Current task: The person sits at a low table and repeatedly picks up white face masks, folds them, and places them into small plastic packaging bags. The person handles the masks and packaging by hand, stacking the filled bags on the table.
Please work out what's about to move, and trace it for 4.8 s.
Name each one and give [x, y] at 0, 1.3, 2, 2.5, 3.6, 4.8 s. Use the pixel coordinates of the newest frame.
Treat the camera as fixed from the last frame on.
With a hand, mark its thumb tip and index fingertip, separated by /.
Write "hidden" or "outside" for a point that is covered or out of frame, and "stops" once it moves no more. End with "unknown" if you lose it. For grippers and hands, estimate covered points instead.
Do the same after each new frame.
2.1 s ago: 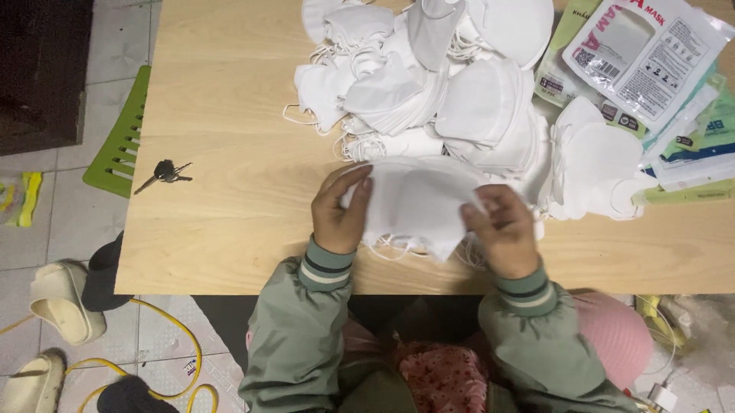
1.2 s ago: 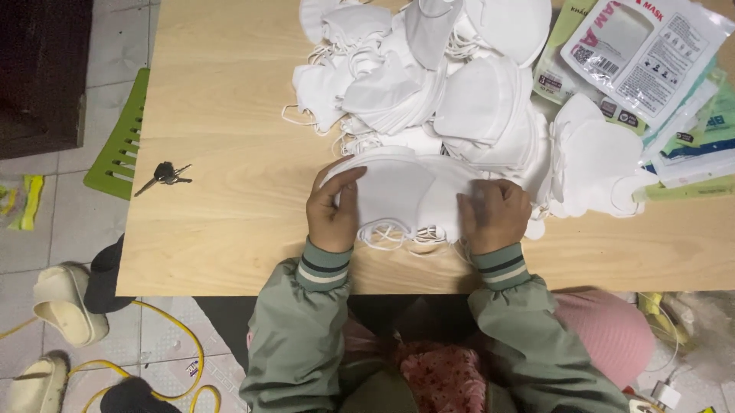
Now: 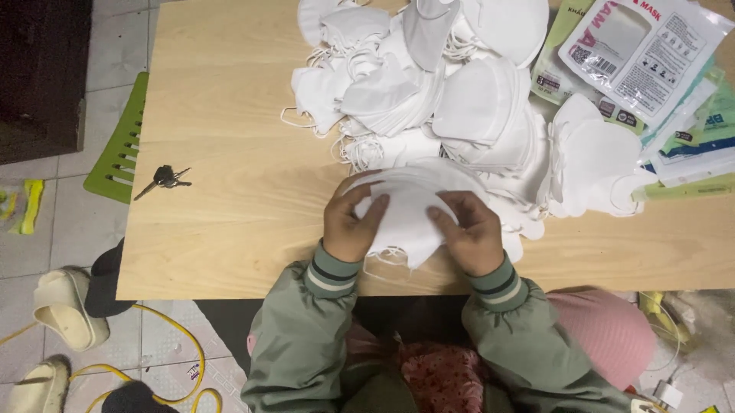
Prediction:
stack of white face masks: [404, 216] [405, 252] [396, 247] [408, 244] [426, 225] [432, 227]
left hand: [389, 196]/[385, 184] [377, 229]/[388, 219] [410, 262]/[389, 214] [420, 275]/[375, 198] [395, 201]/[407, 198] [406, 204]/[416, 203]
right hand: [427, 210]/[435, 202] [434, 237]/[434, 231] [414, 254]/[410, 223] [422, 256]/[421, 234] [471, 242]/[464, 209] [473, 239]/[465, 212]

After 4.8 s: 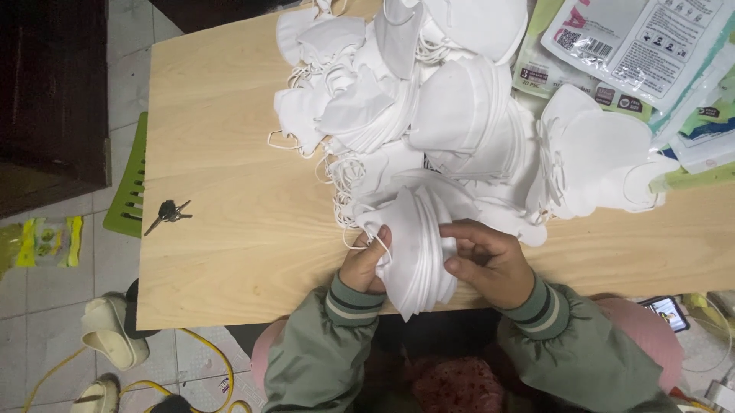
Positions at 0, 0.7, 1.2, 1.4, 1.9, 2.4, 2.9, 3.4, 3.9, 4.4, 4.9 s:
stack of white face masks: [411, 250] [413, 252] [413, 252] [413, 252] [415, 250] [416, 250] [419, 250] [418, 248] [418, 246] [419, 242] [464, 232]
left hand: [384, 228]/[397, 223] [385, 228]/[399, 223] [385, 228]/[399, 223] [383, 228]/[398, 223] [388, 228]/[398, 222] [386, 229]/[397, 221] [387, 231]/[395, 224] [388, 227]/[397, 222] [386, 226]/[396, 220] [387, 229]/[393, 220] [387, 189]/[373, 164]
right hand: [452, 262]/[443, 233] [450, 258]/[434, 236] [454, 254]/[436, 232] [458, 248]/[436, 232] [443, 264]/[436, 232] [449, 251]/[438, 226] [454, 240]/[451, 196] [443, 258]/[437, 225] [434, 268]/[434, 224] [447, 253]/[453, 191] [488, 241]/[497, 206]

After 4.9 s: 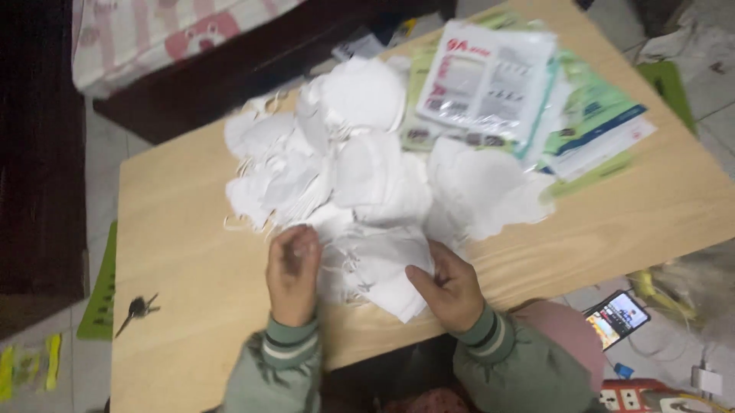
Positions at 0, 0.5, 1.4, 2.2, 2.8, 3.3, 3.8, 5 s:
stack of white face masks: [388, 271] [593, 200] [479, 199] [409, 260] [316, 286] [313, 290] [328, 277] hidden
white 9A MASK plastic bag: [487, 83] [488, 77] [255, 279] [239, 295] [236, 299] [220, 309] [229, 294] [237, 286]
left hand: [316, 246]/[302, 227] [445, 100]/[408, 87] [247, 324]/[251, 313] [285, 277]/[284, 271] [291, 287]/[288, 279] [296, 290]/[287, 278] [306, 290]/[292, 272] [245, 277]/[232, 280]
right hand: [409, 274]/[411, 242] [599, 234]/[619, 205] [497, 228]/[508, 199] [435, 270]/[429, 240] [326, 290]/[322, 261] [308, 294]/[314, 266] [318, 274]/[335, 256] [335, 277]/[326, 266]

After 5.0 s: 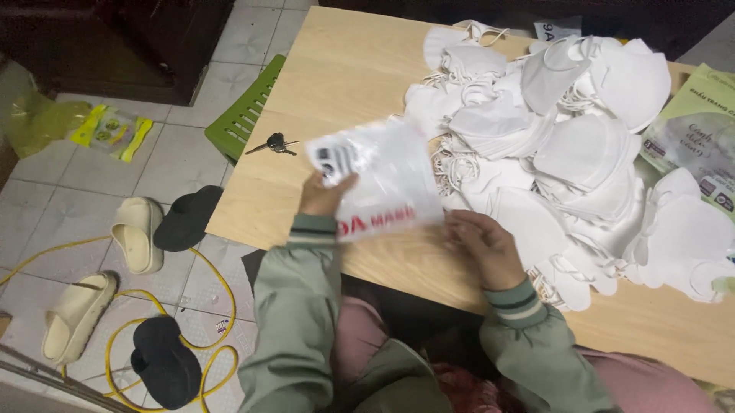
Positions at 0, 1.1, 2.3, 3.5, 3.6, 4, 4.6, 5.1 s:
white 9A MASK plastic bag: [377, 180] [323, 106] stops
stack of white face masks: hidden [499, 242] [448, 202] [489, 253] [483, 253] [466, 216] [484, 248] [467, 212]
left hand: [365, 178]/[343, 173] [502, 262]/[482, 197] [425, 187]/[438, 180] [493, 240]/[490, 221] [477, 231]/[479, 218] [434, 198]/[448, 185] [477, 228]/[472, 205] [435, 191]/[447, 175]
right hand: [459, 228]/[453, 214] [525, 253]/[531, 244] [522, 243]/[529, 232] [510, 256]/[515, 247] [515, 252]/[515, 241] [524, 244]/[539, 221] [526, 258]/[526, 245] [541, 239]/[562, 210]

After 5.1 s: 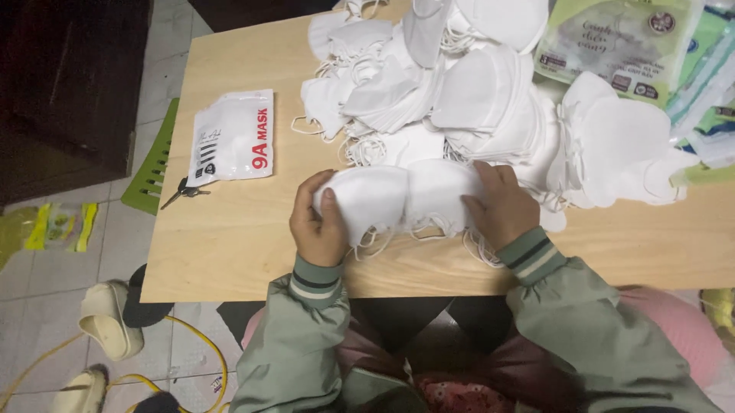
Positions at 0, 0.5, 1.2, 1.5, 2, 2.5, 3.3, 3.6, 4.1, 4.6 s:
stack of white face masks: [365, 202] [364, 200] [353, 204] [351, 200] [410, 235] [389, 214] [366, 200] [406, 213] [388, 205] [371, 203]
left hand: [327, 192]/[332, 173] [341, 192]/[342, 179] [315, 190]/[319, 178] [315, 190]/[323, 177] [404, 222]/[396, 199] [366, 205]/[371, 175] [369, 195]/[372, 184] [394, 203]/[394, 201] [366, 189]/[371, 193] [359, 193]/[367, 199]
right hand: [469, 200]/[478, 165] [480, 193]/[474, 184] [454, 200]/[463, 167] [477, 196]/[473, 189] [431, 232]/[440, 205] [486, 121]/[494, 113] [482, 214]/[477, 207] [460, 183]/[459, 171] [506, 100]/[518, 87] [496, 180]/[490, 167]

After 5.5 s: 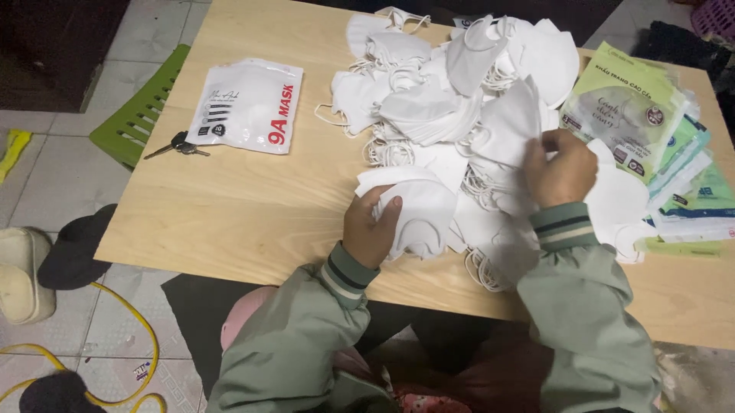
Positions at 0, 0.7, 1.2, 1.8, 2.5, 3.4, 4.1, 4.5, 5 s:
stack of white face masks: [411, 210] [425, 232] [418, 240] [435, 249] [433, 257] [429, 240] [432, 242] stops
left hand: [396, 192]/[398, 187] [409, 201]/[411, 190] [398, 211]/[386, 185] [435, 280]/[439, 218] [438, 278]/[433, 215] [413, 216]/[413, 210] [418, 219]/[424, 211] stops
right hand: [536, 146]/[544, 142] [487, 235]/[481, 221] [455, 260]/[446, 230] [438, 275]/[457, 226] [428, 274]/[437, 246] [467, 263]/[470, 225] [465, 258]/[464, 237] [473, 255]/[468, 232] [461, 264]/[465, 241]

